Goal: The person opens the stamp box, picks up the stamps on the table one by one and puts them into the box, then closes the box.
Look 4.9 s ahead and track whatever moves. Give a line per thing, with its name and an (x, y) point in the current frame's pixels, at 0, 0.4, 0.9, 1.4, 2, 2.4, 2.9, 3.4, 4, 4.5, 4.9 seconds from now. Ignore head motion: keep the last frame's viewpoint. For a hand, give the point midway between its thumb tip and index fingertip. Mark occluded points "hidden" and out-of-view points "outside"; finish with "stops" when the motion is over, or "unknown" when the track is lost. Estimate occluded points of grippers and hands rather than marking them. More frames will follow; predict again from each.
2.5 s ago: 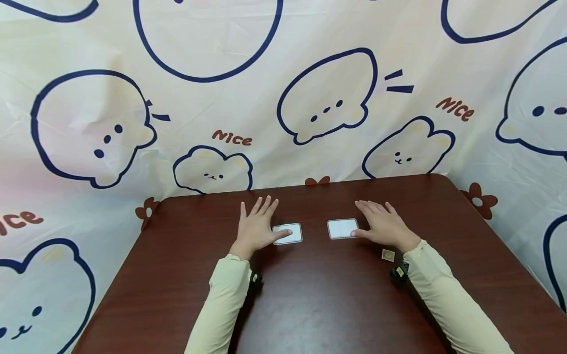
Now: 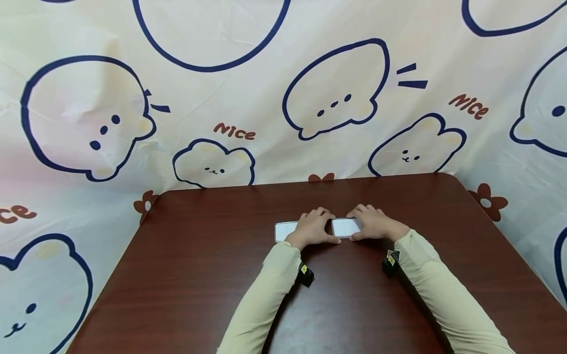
clear plastic box lid: (347, 227) (347, 227) (348, 228) (347, 228) (349, 228) (352, 239) (355, 261) (359, 274) stops
left hand: (333, 228) (334, 228) (334, 228) (333, 227) (332, 228) (332, 229) (332, 229) (332, 229) (332, 228) (328, 224) (315, 219)
right hand: (342, 227) (343, 228) (343, 229) (343, 227) (345, 228) (347, 238) (350, 262) (354, 275) (355, 277) (353, 268) (347, 247)

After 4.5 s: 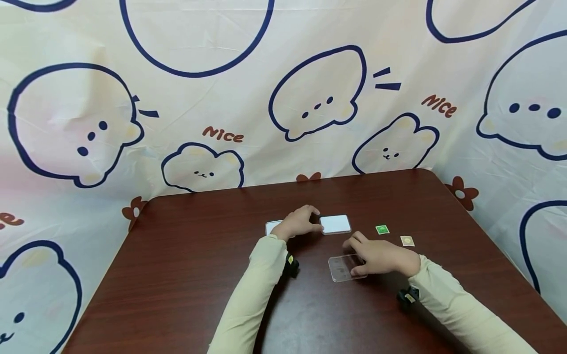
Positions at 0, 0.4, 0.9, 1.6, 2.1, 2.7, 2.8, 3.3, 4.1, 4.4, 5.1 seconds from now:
clear plastic box lid: (276, 228) (276, 228) (276, 228) (276, 228) (279, 229) (279, 230) (279, 230) (279, 231) (279, 229) (282, 229) (284, 255)
left hand: (316, 221) (304, 216) (276, 219) (265, 228) stops
right hand: (341, 260) (334, 240) (312, 231) (288, 231) (282, 229) (282, 229) (281, 229) (282, 230) (283, 228) (285, 228) (287, 255)

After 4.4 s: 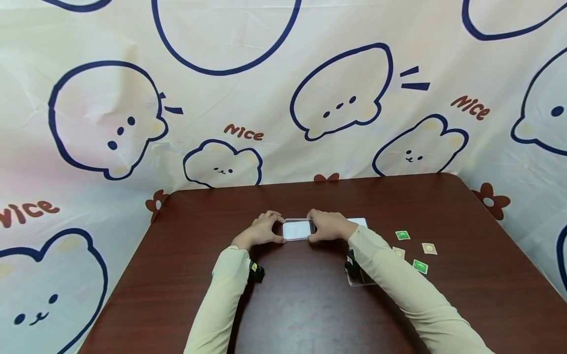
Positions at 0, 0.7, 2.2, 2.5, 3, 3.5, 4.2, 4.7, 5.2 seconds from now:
clear plastic box lid: (299, 229) (300, 255) (301, 281) stops
right hand: (302, 228) (304, 255) (306, 280) (305, 282) (307, 277) (331, 250) (383, 242) (389, 252) (390, 254)

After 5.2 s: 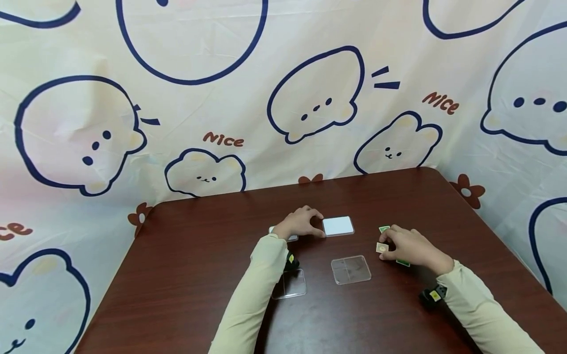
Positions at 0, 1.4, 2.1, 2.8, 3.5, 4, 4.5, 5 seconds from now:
pale yellow stamp: (382, 248) (380, 249) (380, 248) (352, 231) (333, 225) stops
right hand: (374, 250) (371, 249) (373, 250) (347, 231) (328, 225) (325, 225) (325, 225) (337, 223)

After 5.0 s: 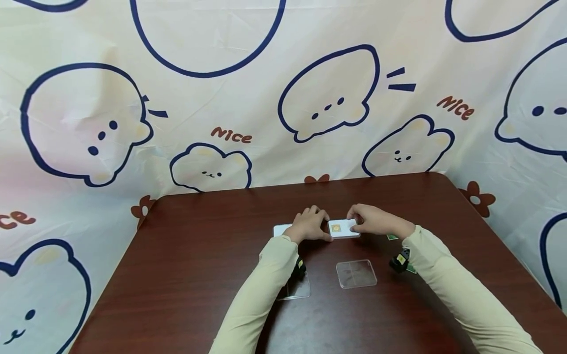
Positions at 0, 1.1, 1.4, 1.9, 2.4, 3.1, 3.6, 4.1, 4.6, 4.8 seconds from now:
pale yellow stamp: hidden (419, 247) (419, 246) (419, 247) (418, 248) (415, 241) (394, 229) (371, 223) (359, 223) (356, 225)
right hand: (344, 225) (406, 241) (411, 247) (413, 248) (413, 250) (409, 242) (390, 229) (367, 223) (353, 224) (351, 225)

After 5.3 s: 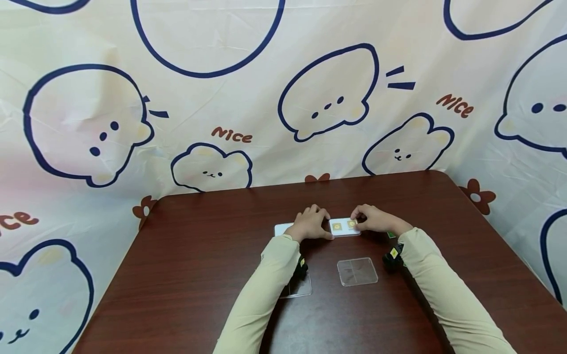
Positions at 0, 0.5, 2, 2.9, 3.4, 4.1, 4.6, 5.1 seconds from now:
clear plastic box lid: (357, 271) (357, 271) (357, 271) (357, 271) (353, 253) (346, 232) (345, 227) (345, 226)
right hand: (347, 224) (346, 225) (353, 268) (354, 270) (350, 253) (345, 230) (343, 226) (341, 226)

